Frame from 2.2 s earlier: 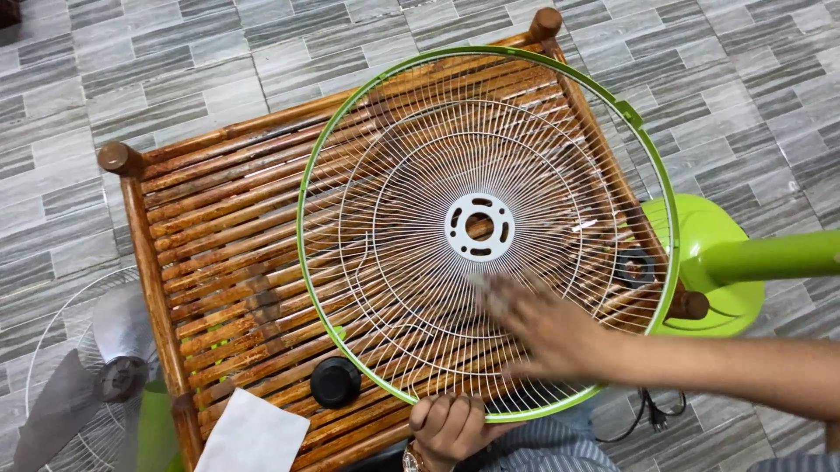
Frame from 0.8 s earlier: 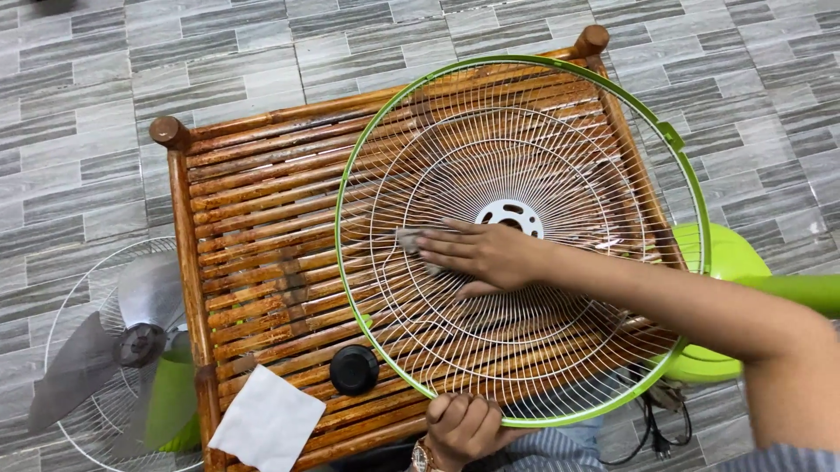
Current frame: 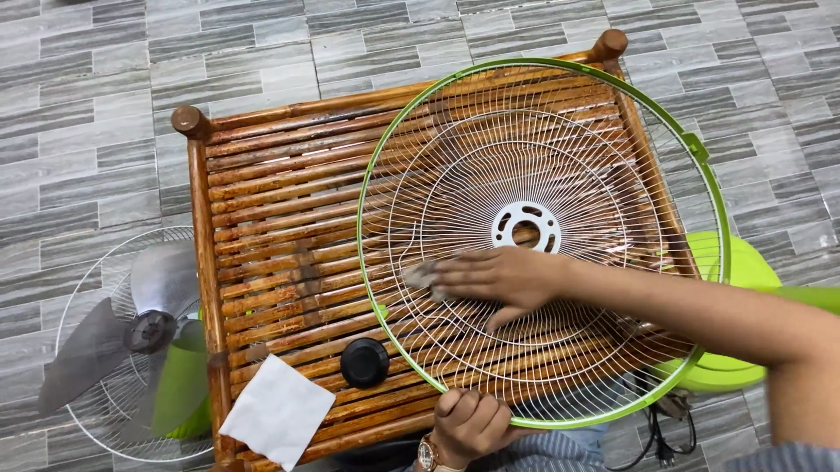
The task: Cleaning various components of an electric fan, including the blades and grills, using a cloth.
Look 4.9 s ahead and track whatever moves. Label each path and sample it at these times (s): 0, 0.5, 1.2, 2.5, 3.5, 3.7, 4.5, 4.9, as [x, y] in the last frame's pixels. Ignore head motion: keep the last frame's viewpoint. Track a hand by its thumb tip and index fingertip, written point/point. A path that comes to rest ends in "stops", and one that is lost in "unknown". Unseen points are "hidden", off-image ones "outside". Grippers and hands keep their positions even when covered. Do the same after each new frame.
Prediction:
green-rimmed wire fan grill: [533, 237] [527, 240] [529, 239] [527, 239] [495, 250] [495, 248] [497, 234] [496, 235]
small gray cleaning cloth: [423, 277] [494, 262] [483, 226] [456, 213] [484, 209] [472, 198] [478, 307] [485, 307]
left hand: [544, 418]/[498, 415] [540, 425]/[495, 416] [542, 425]/[497, 414] [534, 422]/[491, 419] [530, 453]/[485, 419] [529, 443]/[469, 433] [502, 394]/[490, 417] [503, 394]/[489, 417]
right hand: [496, 334]/[442, 287] [542, 313]/[505, 268] [513, 291]/[479, 248] [478, 276]/[446, 219] [540, 246]/[514, 209] [506, 241]/[470, 217] [483, 313]/[483, 309] [501, 317]/[487, 314]

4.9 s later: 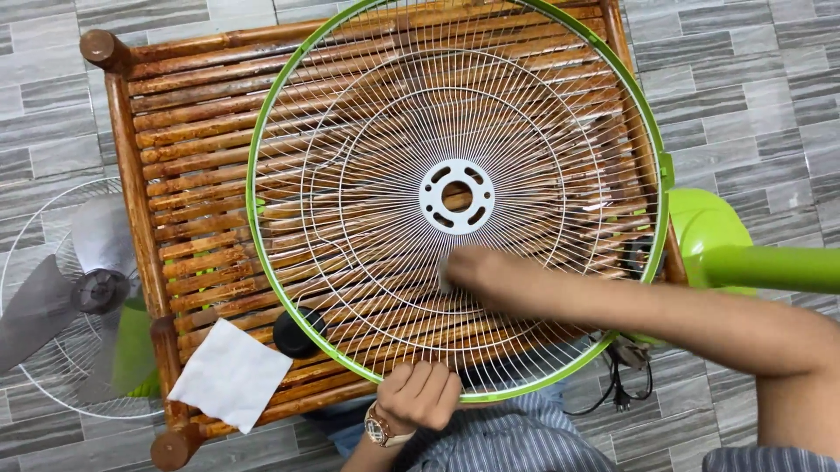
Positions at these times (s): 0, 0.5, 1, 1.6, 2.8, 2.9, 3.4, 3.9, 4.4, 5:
green-rimmed wire fan grill: [457, 197] [459, 194] [455, 194] [454, 193] [440, 196] [440, 195] [441, 194] [453, 189] [444, 185] [436, 185]
small gray cleaning cloth: [445, 273] [465, 268] [480, 259] [479, 273] [452, 294] [449, 258] [454, 236] [470, 174] [437, 217] [422, 275]
left hand: [455, 362]/[441, 383] [451, 359]/[442, 382] [450, 358]/[439, 383] [448, 355]/[437, 381] [514, 389]/[469, 398] [513, 389]/[467, 398] [511, 386]/[466, 397] [451, 389]/[420, 381] [483, 368]/[456, 385] [471, 365]/[452, 381]
right hand: [460, 282]/[445, 280] [481, 264]/[467, 265] [489, 263]/[472, 247] [486, 277]/[464, 259] [468, 296]/[452, 286] [457, 261]/[450, 249] [476, 244]/[445, 225] [480, 188]/[475, 179] [442, 223]/[439, 215] [429, 264]/[427, 266]

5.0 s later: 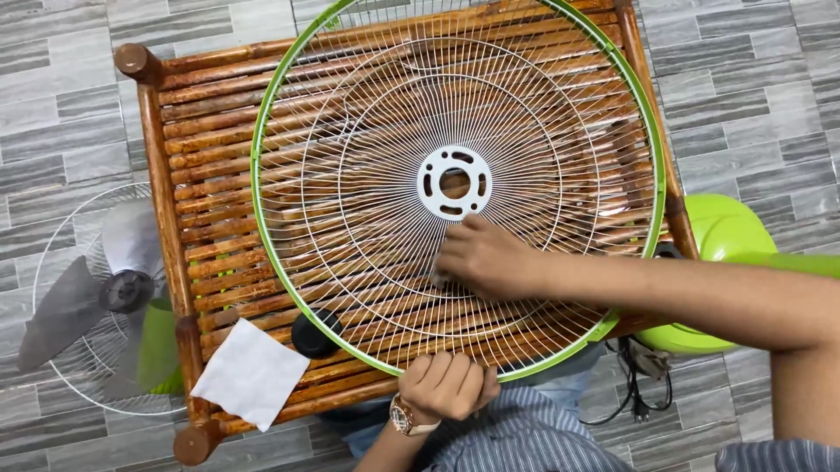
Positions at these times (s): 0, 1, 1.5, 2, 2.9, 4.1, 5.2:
green-rimmed wire fan grill: [455, 184] [480, 189] [479, 186] [479, 188] [452, 179] [457, 191] [459, 199]
small gray cleaning cloth: [440, 273] [479, 237] [487, 246] [473, 272] [492, 200] [446, 292] [439, 292]
left hand: [488, 360]/[468, 376] [473, 363]/[454, 378] [468, 360]/[453, 375] [467, 359]/[452, 374] [462, 361]/[452, 363] [409, 360]/[405, 371] [414, 355]/[407, 366]
right hand: [446, 262]/[444, 264] [462, 226]/[460, 209] [476, 238]/[464, 229] [486, 265]/[470, 265] [483, 205]/[472, 184] [460, 285]/[447, 275] [456, 290]/[442, 279]

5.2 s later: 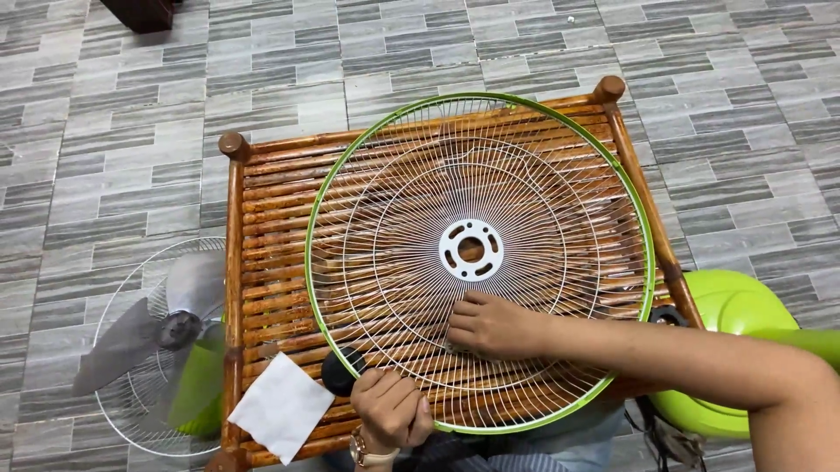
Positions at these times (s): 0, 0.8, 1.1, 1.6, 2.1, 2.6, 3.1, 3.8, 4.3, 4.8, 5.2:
green-rimmed wire fan grill: [472, 254] [474, 254] [476, 254] [475, 254] [465, 254] [454, 249] [447, 250] [469, 257] stops
small gray cleaning cloth: [453, 344] [453, 344] [452, 344] [453, 344] [448, 345] [470, 307] [467, 316] [470, 295] [441, 264] [416, 230] [397, 203]
left hand: [427, 395]/[420, 408] [427, 394]/[420, 407] [426, 395]/[420, 409] [425, 395]/[417, 409] [437, 379]/[421, 376] [424, 368]/[417, 379] [454, 372]/[436, 386] [470, 413]/[447, 432] [465, 414]/[447, 428] [464, 415]/[446, 432] [464, 418]/[446, 435]
right hand: [469, 342]/[456, 331] [461, 347]/[456, 333] [463, 346]/[454, 334] [464, 345]/[454, 332] [451, 345]/[448, 333] [486, 308]/[470, 298] [489, 320]/[475, 307] [475, 309]/[461, 298] [453, 254]/[443, 252] [497, 162]/[496, 177] [401, 208]/[400, 214]

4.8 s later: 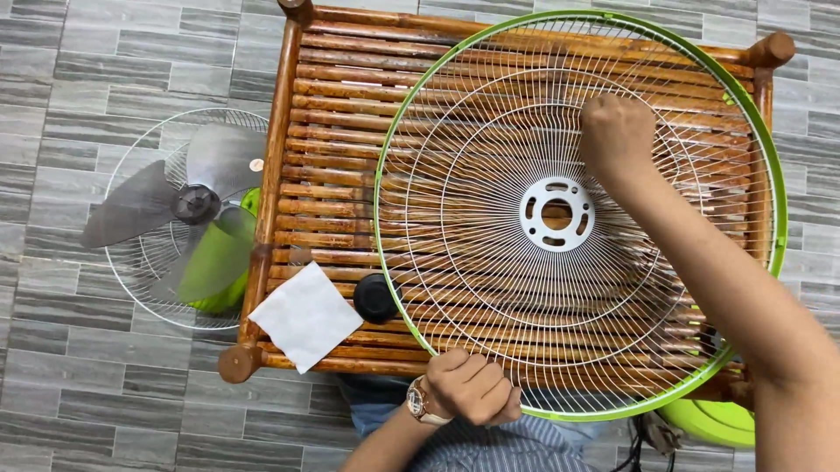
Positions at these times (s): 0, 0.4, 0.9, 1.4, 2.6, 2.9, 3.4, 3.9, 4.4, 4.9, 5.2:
green-rimmed wire fan grill: [563, 214] [561, 212] [564, 211] [561, 216] [563, 217] [561, 216] [562, 215] [564, 219] [566, 216] [591, 242] [578, 204]
small gray cleaning cloth: [503, 168] [489, 131] [504, 266] [483, 151] [485, 155] [453, 135] [509, 134] [456, 142] [534, 160] [780, 307] [690, 340]
left hand: [519, 383]/[491, 391] [518, 386]/[489, 394] [516, 379]/[492, 388] [516, 383]/[490, 392] [516, 386]/[488, 390] [515, 384]/[489, 389] [512, 384]/[487, 389] [514, 384]/[489, 388] [509, 380]/[485, 389] [445, 364]/[415, 370] [480, 340]/[440, 348]
right hand: [610, 111]/[601, 129] [493, 137]/[488, 145] [509, 258]/[492, 259] [480, 150]/[473, 138] [483, 151]/[473, 144] [461, 146]/[483, 152] [506, 127]/[503, 123] [467, 156]/[478, 156] [533, 168]/[537, 159] [735, 294]/[750, 281] [659, 322]/[666, 317]

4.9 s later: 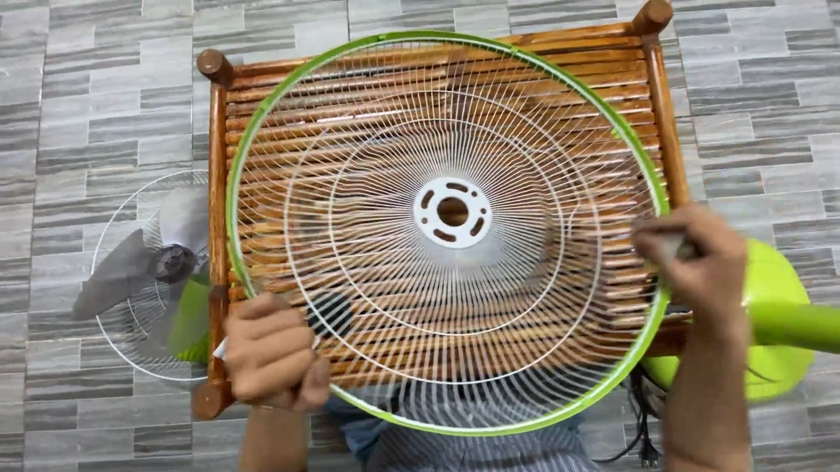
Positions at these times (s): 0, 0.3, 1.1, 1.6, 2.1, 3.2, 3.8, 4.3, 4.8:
green-rimmed wire fan grill: [451, 219] [454, 187] [475, 188] [472, 192] [477, 194] [489, 195] stops
small gray cleaning cloth: [672, 245] [612, 295] [587, 328] [590, 314] [553, 212] [476, 285] [468, 229] [482, 229] [459, 293]
left hand: [329, 357]/[310, 370] [322, 326]/[303, 342] [300, 203]/[304, 237] [473, 364]/[447, 352] [476, 378]/[454, 378] [507, 397]/[442, 387] [485, 396]/[443, 379] [488, 402]/[442, 382] [495, 405]/[444, 379]
right hand: [633, 241]/[642, 227] [580, 284]/[588, 278] [562, 308]/[572, 299] [599, 340]/[604, 300] [552, 224]/[550, 202] [512, 303]/[497, 304] [489, 237]/[473, 233] [505, 247]/[490, 239] [518, 343]/[471, 314]

